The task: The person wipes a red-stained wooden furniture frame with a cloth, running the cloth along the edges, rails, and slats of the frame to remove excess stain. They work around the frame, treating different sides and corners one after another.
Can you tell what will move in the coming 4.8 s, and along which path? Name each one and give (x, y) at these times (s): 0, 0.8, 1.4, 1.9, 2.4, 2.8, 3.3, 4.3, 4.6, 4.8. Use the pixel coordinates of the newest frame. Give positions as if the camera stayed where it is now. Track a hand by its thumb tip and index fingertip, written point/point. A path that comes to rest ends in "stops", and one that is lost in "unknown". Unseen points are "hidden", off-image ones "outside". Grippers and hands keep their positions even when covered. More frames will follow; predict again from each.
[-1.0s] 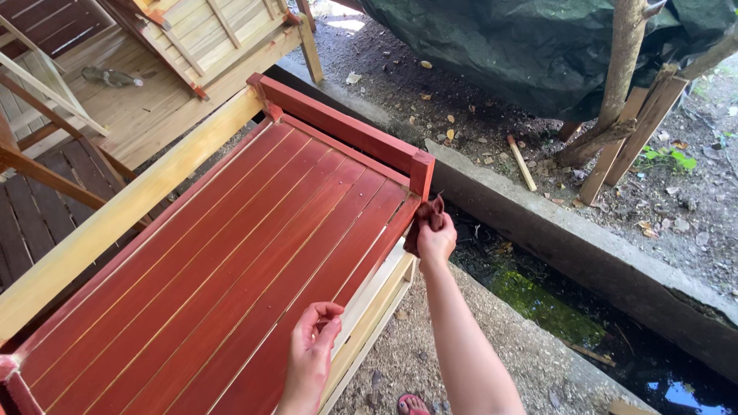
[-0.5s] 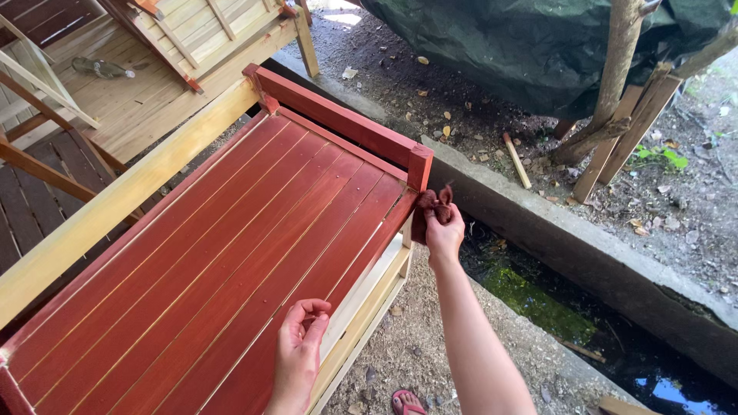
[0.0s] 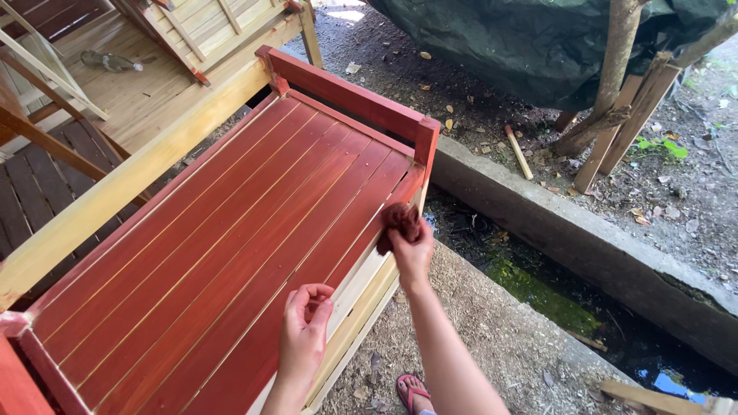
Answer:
dark red stained cloth: (398, 224) (370, 265) (346, 306) (407, 221) (357, 301) (404, 226) (292, 369) (430, 187) (414, 201) (378, 245)
left hand: (330, 299)/(333, 294) (298, 340)/(294, 329) (305, 320)/(302, 308) (301, 334)/(299, 324) (305, 331)/(304, 319) (284, 359)/(281, 349) (260, 391)/(256, 376) (315, 327)/(313, 317) (309, 336)/(309, 327) (312, 348)/(313, 336)
right hand: (391, 227)/(412, 210) (366, 268)/(388, 246) (342, 315)/(358, 292) (410, 213)/(417, 209) (366, 277)/(368, 270) (408, 213)/(415, 209) (274, 380)/(297, 355) (431, 171)/(442, 165) (406, 202)/(420, 189) (368, 248)/(391, 224)

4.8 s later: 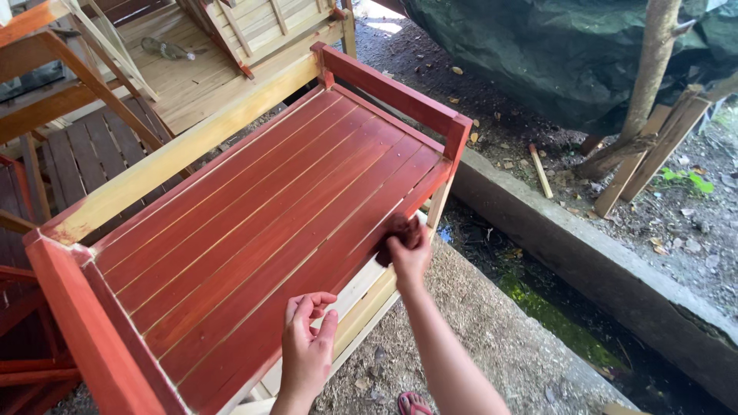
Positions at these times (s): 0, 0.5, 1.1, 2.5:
dark red stained cloth: (399, 235) (304, 325) (300, 338) (269, 393)
left hand: (334, 314)/(335, 304) (274, 406)/(275, 393) outside outside
right hand: (390, 236)/(414, 217) (298, 333)/(319, 310) (300, 335)/(314, 315) (266, 396)/(276, 376)

